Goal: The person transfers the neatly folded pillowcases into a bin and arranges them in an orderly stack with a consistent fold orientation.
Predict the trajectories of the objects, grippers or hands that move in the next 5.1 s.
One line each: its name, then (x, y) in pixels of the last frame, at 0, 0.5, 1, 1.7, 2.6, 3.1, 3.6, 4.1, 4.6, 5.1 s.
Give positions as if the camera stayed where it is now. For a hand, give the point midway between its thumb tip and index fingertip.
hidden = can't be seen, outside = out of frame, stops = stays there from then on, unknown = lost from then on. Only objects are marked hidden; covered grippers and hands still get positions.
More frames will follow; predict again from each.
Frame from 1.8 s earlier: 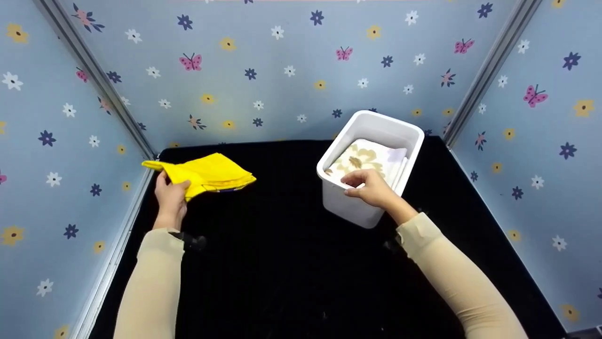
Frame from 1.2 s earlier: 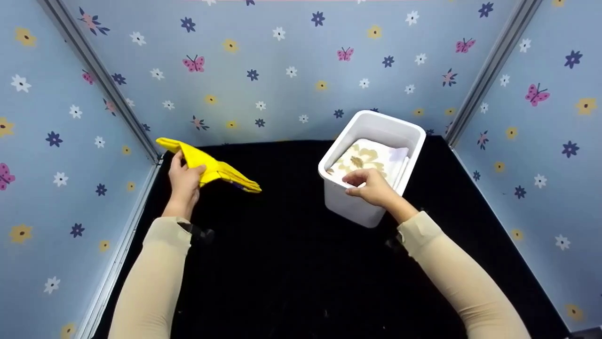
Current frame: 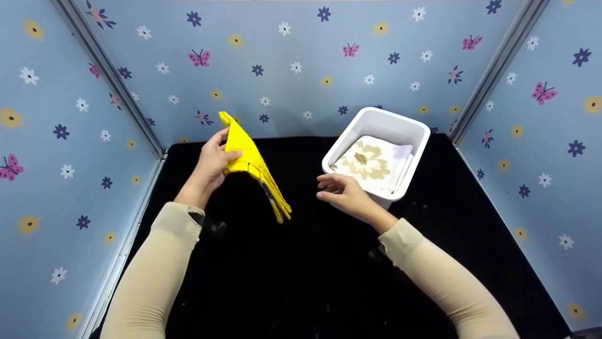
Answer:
folded yellow pillowcase: (252, 162) (264, 165) (268, 168) (264, 175) (268, 203) (276, 193) (291, 183) (308, 180) (316, 184) (322, 185)
left hand: (231, 136) (245, 136) (252, 137) (235, 145) (230, 183) (233, 182) (247, 175) (258, 169) (266, 168) (270, 160)
right hand: (311, 183) (298, 188) (290, 189) (288, 190) (293, 176) (300, 163) (316, 152) (338, 148) (347, 162) (353, 166)

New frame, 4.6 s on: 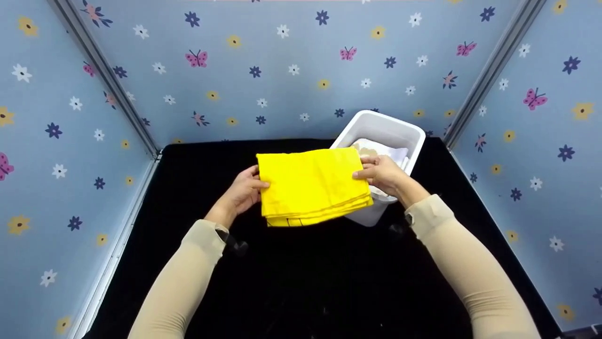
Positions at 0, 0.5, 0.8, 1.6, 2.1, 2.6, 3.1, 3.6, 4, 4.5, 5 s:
folded yellow pillowcase: (313, 186) (319, 187) (324, 182) (333, 180) (348, 169) (357, 166) (364, 165) (371, 157) (374, 154) (378, 141) (379, 141)
left hand: (263, 170) (268, 161) (270, 153) (281, 147) (291, 148) (300, 149) (308, 152) (316, 154) (319, 152) (326, 147) (330, 152)
right hand: (344, 164) (350, 168) (357, 161) (367, 170) (381, 152) (390, 142) (399, 134) (406, 120) (406, 113) (408, 98) (407, 98)

